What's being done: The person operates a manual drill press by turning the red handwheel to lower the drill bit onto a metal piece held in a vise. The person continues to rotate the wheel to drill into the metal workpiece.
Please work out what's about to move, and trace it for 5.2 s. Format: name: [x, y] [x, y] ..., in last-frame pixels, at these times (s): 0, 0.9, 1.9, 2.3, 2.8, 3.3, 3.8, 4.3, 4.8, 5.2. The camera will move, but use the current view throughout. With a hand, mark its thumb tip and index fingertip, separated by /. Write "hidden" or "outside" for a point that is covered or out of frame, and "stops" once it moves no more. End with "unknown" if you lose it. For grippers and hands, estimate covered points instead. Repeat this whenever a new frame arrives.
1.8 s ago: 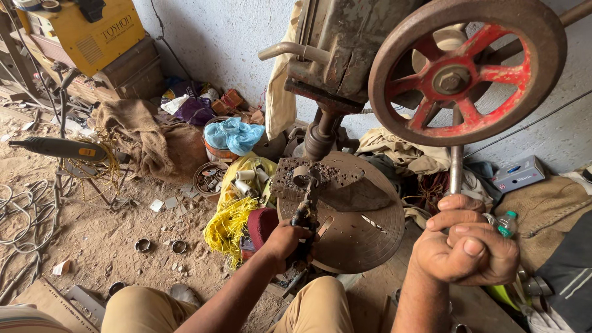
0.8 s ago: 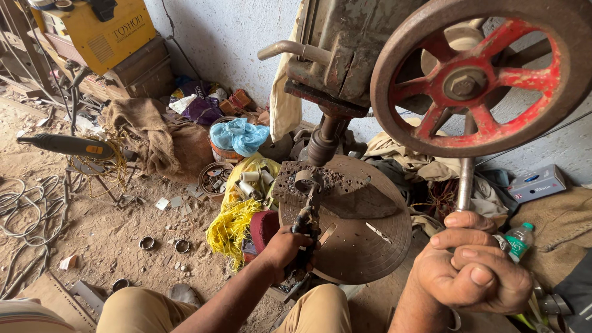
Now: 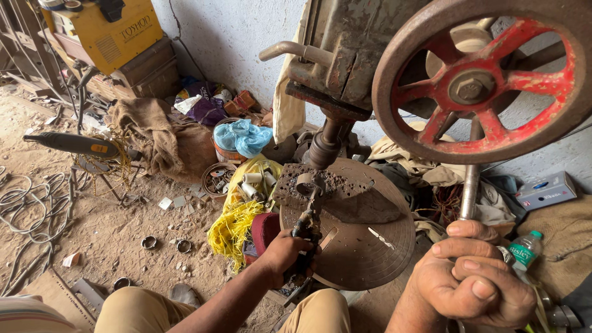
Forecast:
drill press feed lever: [470, 194] [476, 195] outside [583, 156] [483, 184] outside [540, 190] [486, 193] [558, 192] outside
right hand: [492, 286]/[483, 263] [510, 248]/[486, 242] outside outside [482, 205]/[544, 154] outside outside [455, 205]/[442, 193] [547, 161]/[537, 170] outside/[578, 136]

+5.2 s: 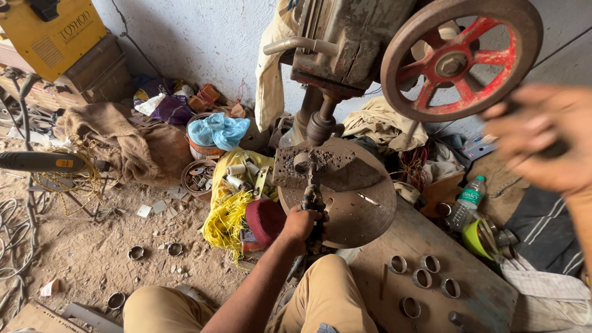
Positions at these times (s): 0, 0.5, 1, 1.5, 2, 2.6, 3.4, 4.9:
drill press feed lever: [516, 111] [518, 107] [514, 108] [491, 129] [453, 137] [491, 129] [495, 120] [478, 134]
right hand: [527, 101]/[505, 96] [529, 73]/[526, 93] [524, 81]/[500, 89] [492, 110]/[478, 110] [441, 151]/[428, 152] [482, 113]/[477, 123] [499, 105]/[487, 104] [478, 115]/[464, 117]

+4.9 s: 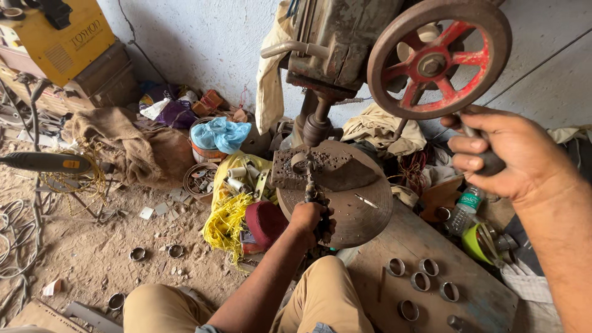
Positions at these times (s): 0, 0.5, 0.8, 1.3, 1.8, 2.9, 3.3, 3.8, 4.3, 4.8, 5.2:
drill press feed lever: [469, 131] [478, 115] [445, 128] [476, 117] [448, 127] [474, 116] [474, 116] [494, 103] [475, 121] [444, 132] [437, 128]
right hand: [469, 113]/[456, 115] [479, 105]/[469, 104] [436, 134]/[429, 123] [478, 107]/[473, 103] [452, 127]/[448, 124] [480, 104]/[476, 103] [480, 104]/[479, 103] [513, 77]/[501, 80] [468, 113]/[464, 102] [430, 140]/[418, 134] [427, 137]/[419, 139]

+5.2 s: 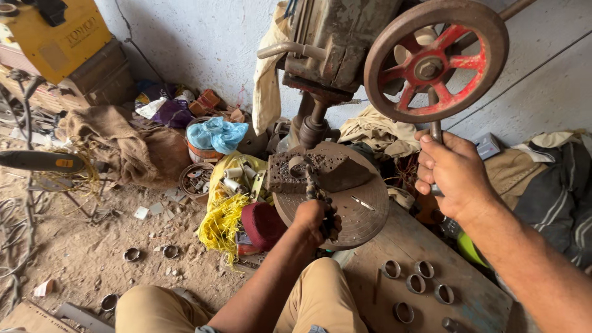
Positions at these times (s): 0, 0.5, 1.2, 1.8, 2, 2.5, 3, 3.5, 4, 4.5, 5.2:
drill press feed lever: [436, 131] [438, 130] [437, 130] [435, 129] [435, 128] [434, 128] [476, 123] [441, 129] [436, 128] stops
left hand: [328, 203]/[332, 208] [327, 206]/[333, 208] [327, 208]/[333, 209] [327, 207]/[332, 210] [326, 208]/[331, 210] [326, 209]/[330, 210] [323, 210]/[325, 211] [322, 211]/[324, 210] [322, 207]/[324, 210] [324, 202]/[325, 209] [323, 208]/[323, 217]
right hand: [426, 140]/[418, 142] [427, 138]/[419, 141] [427, 139]/[417, 142] [428, 138]/[419, 143] [427, 138]/[419, 142] [425, 138]/[417, 143] [485, 106]/[474, 106] [437, 138]/[427, 142] [430, 139]/[423, 152] stops

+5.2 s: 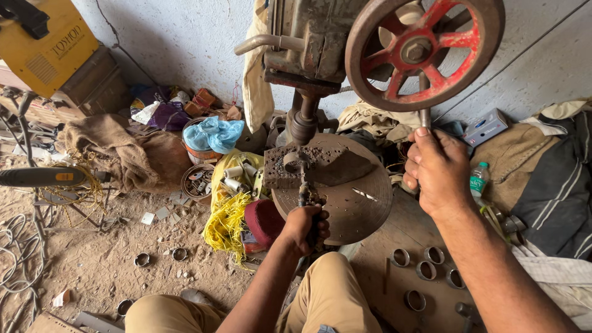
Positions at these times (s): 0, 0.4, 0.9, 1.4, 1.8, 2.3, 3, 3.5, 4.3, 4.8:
left hand: [320, 206]/[321, 216] [319, 206]/[321, 216] [320, 207]/[318, 210] [321, 207]/[324, 203] [323, 207]/[322, 208] [321, 206]/[322, 202] [321, 207]/[319, 211] [320, 207]/[318, 209] [323, 206]/[323, 214] [323, 206]/[323, 214]
right hand: [421, 129]/[413, 143] [421, 130]/[414, 143] [422, 130]/[413, 145] [421, 132]/[410, 146] [414, 132]/[409, 149] [414, 132]/[407, 146] [412, 134]/[401, 146] [416, 132]/[406, 145] stops

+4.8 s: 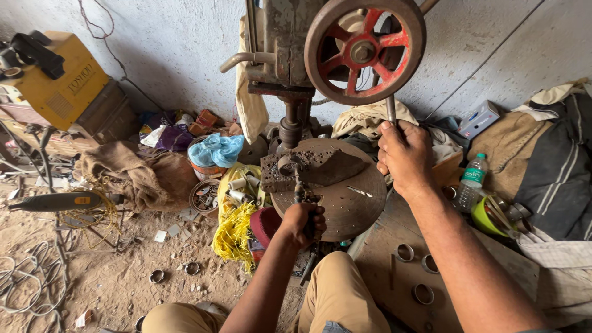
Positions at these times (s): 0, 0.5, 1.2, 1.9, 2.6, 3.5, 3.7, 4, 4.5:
right hand: [384, 123]/[379, 136] [382, 124]/[378, 136] [373, 124]/[377, 139] [384, 124]/[381, 147] [382, 125]/[381, 149] [383, 115]/[386, 138] [381, 120]/[380, 142] [375, 124]/[374, 143] [402, 114]/[415, 92]

